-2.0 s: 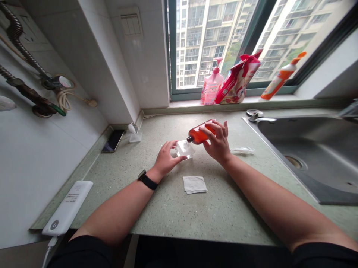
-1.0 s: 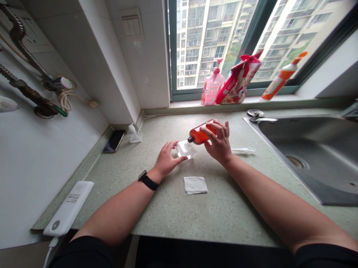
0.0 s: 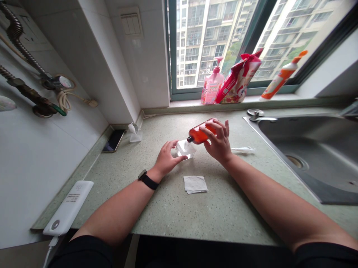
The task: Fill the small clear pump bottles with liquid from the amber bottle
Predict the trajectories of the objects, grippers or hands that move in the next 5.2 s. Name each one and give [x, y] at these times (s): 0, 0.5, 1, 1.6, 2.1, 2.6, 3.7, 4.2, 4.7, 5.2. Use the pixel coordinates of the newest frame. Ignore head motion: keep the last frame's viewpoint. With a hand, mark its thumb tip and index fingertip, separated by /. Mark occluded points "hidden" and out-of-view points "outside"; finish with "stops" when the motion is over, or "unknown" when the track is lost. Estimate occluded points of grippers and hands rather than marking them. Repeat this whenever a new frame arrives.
amber bottle: [202, 132] [203, 131] [203, 131] [203, 131] [203, 132] [201, 133] [210, 130] stops
folded white tissue: [195, 184] [195, 184] [195, 184] [195, 184] [195, 184] [195, 184] [195, 184] [195, 184] [195, 184] [200, 159]
right hand: [205, 137]/[199, 127] [206, 137]/[200, 126] [206, 137]/[199, 126] [206, 137]/[199, 127] [205, 136]/[199, 127] [204, 138]/[198, 127] [204, 136]/[212, 126] [237, 128]/[237, 127] [198, 179]/[197, 174] [203, 159]/[205, 159]

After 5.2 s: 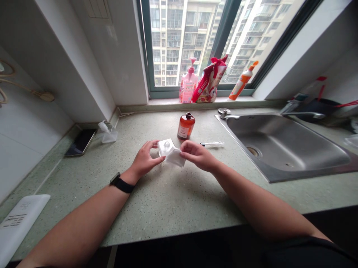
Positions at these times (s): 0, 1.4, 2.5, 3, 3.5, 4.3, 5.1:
folded white tissue: [176, 156] [176, 151] [184, 148] [176, 172] stops
white pump head with tube: [215, 144] [215, 144] [215, 144] hidden hidden [178, 125] [170, 137]
left hand: [166, 157]/[161, 143] [170, 163]/[168, 146] [170, 159]/[161, 144] [165, 155]/[157, 142] [165, 155]/[158, 142] [164, 156]/[158, 143] [166, 158]/[160, 143]
right hand: [179, 156]/[181, 155] [180, 154]/[170, 152] [183, 145]/[179, 146] [194, 142]/[193, 140] unknown

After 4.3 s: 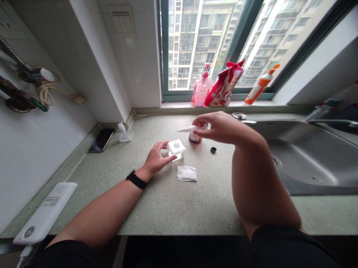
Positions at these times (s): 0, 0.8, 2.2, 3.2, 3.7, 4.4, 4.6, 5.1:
white pump head with tube: [192, 129] [183, 140] [169, 136] [170, 135] [173, 135] stops
right hand: [194, 133]/[195, 132] [181, 147]/[182, 145] [173, 142]/[167, 129] [173, 141]/[166, 131] [178, 143]/[169, 132] [185, 135]/[176, 123] [181, 139]/[172, 125] [179, 143]/[170, 132]

